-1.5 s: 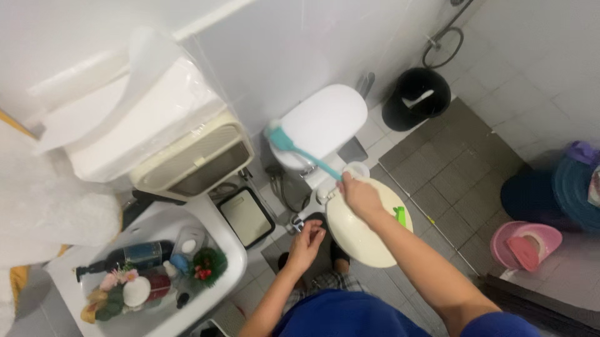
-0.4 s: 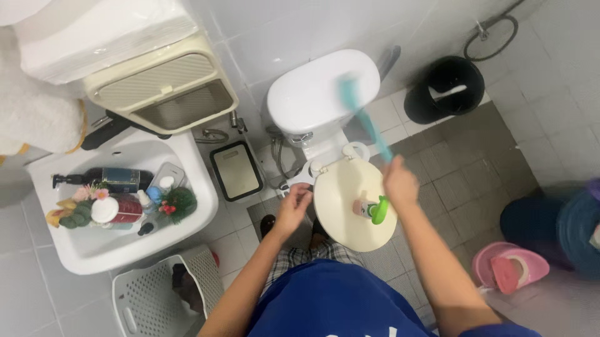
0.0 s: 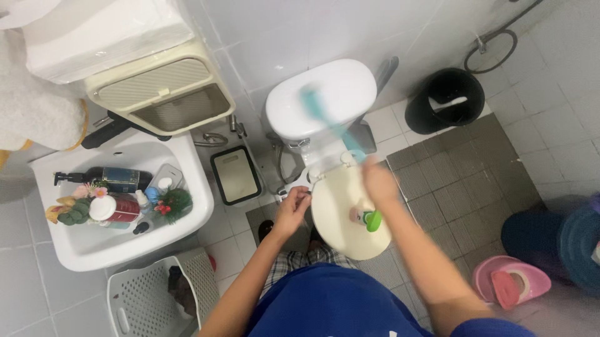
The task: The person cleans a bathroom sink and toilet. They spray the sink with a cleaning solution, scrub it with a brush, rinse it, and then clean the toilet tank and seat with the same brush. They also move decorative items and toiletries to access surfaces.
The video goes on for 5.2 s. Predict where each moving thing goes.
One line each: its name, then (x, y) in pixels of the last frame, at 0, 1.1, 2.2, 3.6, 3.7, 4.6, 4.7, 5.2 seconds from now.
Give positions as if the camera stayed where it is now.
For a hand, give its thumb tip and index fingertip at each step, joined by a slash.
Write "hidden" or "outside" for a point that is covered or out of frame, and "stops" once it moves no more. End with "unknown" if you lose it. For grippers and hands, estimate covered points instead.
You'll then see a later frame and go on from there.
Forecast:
teal long-handled scrub brush: (343, 134) (340, 74) (326, 84) (260, 110) (275, 122) (279, 101) (280, 121) (277, 136)
left hand: (309, 199)/(307, 191) (250, 182)/(251, 173) (248, 172)/(253, 169) (248, 184)/(254, 181) (247, 183)/(253, 179) (251, 188)/(258, 185) stops
right hand: (363, 167)/(370, 167) (313, 110)/(314, 115) (299, 119)/(299, 123) (274, 136)/(282, 134) (285, 146)/(292, 143) (278, 137)/(284, 137) (280, 152)/(286, 154) (274, 152)/(278, 155)

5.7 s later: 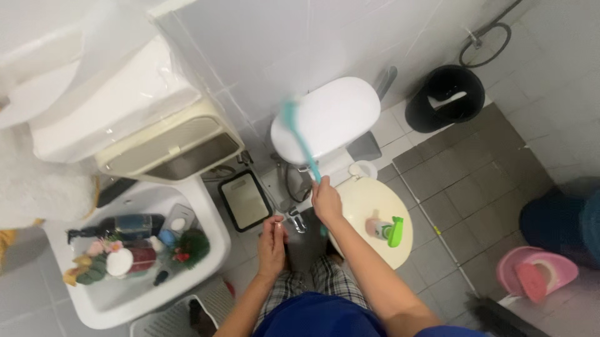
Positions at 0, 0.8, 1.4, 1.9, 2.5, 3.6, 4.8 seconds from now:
teal long-handled scrub brush: (311, 163) (323, 163) (345, 158) (346, 171) (392, 148) (354, 156) (407, 144)
left hand: (279, 224)/(283, 219) (298, 227)/(300, 221) (290, 218)/(293, 212) (283, 218)/(286, 213) (304, 238)/(307, 232) (353, 227)/(351, 222) (347, 218)/(345, 214)
right hand: (313, 176)/(322, 179) (354, 172)/(360, 168) (358, 179)/(365, 180) (360, 190)/(365, 185) (399, 167)/(406, 168) (368, 159)/(375, 152) (426, 146)/(411, 137)

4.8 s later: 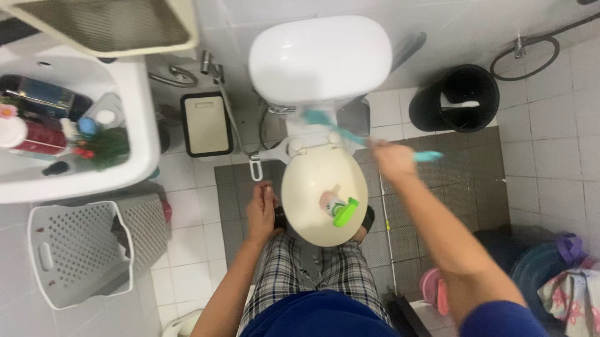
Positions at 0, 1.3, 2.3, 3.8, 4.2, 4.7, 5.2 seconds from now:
teal long-handled scrub brush: (366, 142) (345, 175) (366, 183) stops
cream plastic water dipper: (457, 103) (457, 103) (457, 103) (505, 90) (503, 28) outside (476, 32)
left hand: (268, 190)/(271, 185) (342, 177)/(342, 181) (362, 182)/(356, 192) (450, 100)/(434, 95) (417, 25)/(384, 25) outside (367, 35)/(332, 36)
right hand: (385, 153)/(375, 139) (580, 74)/outside (575, 63)/(574, 60) (499, 60)/(493, 62) (558, 9)/(541, 21) outside (539, 28)/(504, 4)

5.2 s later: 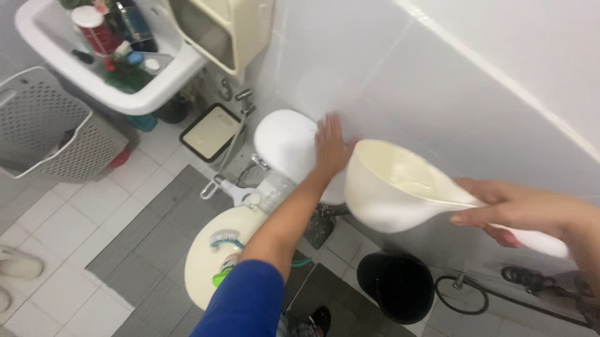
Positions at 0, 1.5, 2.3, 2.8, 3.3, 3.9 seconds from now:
cream plastic water dipper: (408, 190) outside (426, 206) (351, 108) (394, 156) (410, 298)
left hand: (357, 143)/(334, 121) outside (350, 160)/(350, 133) (326, 166)/(320, 153) (341, 162)/(330, 131) (320, 166)/(306, 140)
right hand: (448, 225)/(445, 193) outside (460, 241)/(453, 235) (340, 144)/(336, 147) (389, 190)/(382, 197) (406, 327)/(406, 329)

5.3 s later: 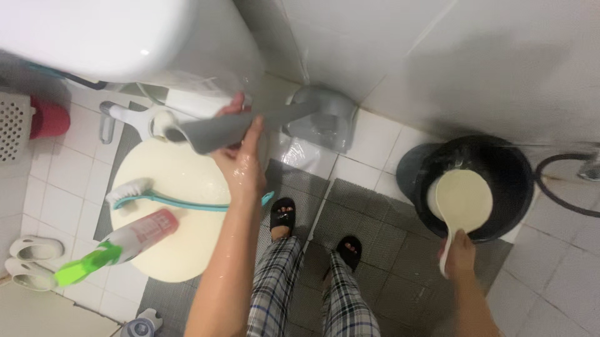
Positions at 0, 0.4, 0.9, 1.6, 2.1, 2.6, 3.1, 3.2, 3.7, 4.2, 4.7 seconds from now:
cream plastic water dipper: (461, 206) (521, 235) (391, 113) (23, 111) outside (495, 204) (437, 220) (434, 171) stops
gray long-handled dustpan: (305, 117) (304, 128) (303, 140) stops
left hand: (261, 123)/(239, 104) (305, 114)/(283, 97) (223, 111)/(172, 71) (53, 149)/(35, 105) (140, 112)/(158, 116) outside outside outside outside outside outside
right hand: (461, 231)/(448, 238) (527, 287)/(515, 287) (411, 248)/(398, 206) outside outside (498, 302)/(488, 292) (386, 285)/(383, 279) (326, 283)/(322, 277) outside outside outside

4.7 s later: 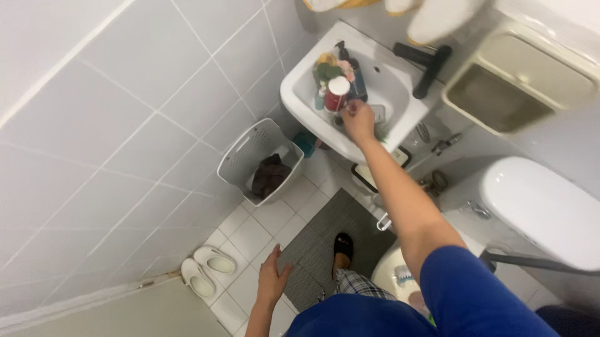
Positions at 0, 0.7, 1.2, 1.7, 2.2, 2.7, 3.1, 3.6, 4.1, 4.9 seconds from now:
red canister with white lid: (337, 95) (318, 69) (320, 82) (320, 80) (326, 69) (393, 89) (490, 175) (533, 164) (546, 158) (535, 123)
left hand: (290, 266)/(276, 245) (295, 132)/(289, 121) (300, 78)/(316, 86) (302, 69)/(316, 86) (300, 58)/(317, 79) (357, 86)/(370, 98) (464, 166)/(467, 175) (494, 162)/(502, 170) (501, 166)/(506, 171) (339, 107)/(342, 87)
right hand: (345, 110)/(349, 106) (310, 71)/(329, 62) (316, 69)/(322, 72) (316, 68)/(317, 76) (321, 60)/(328, 68) (388, 106)/(402, 89) (492, 174)/(492, 174) (544, 153)/(517, 164) (562, 150)/(538, 162) (358, 124)/(373, 109)

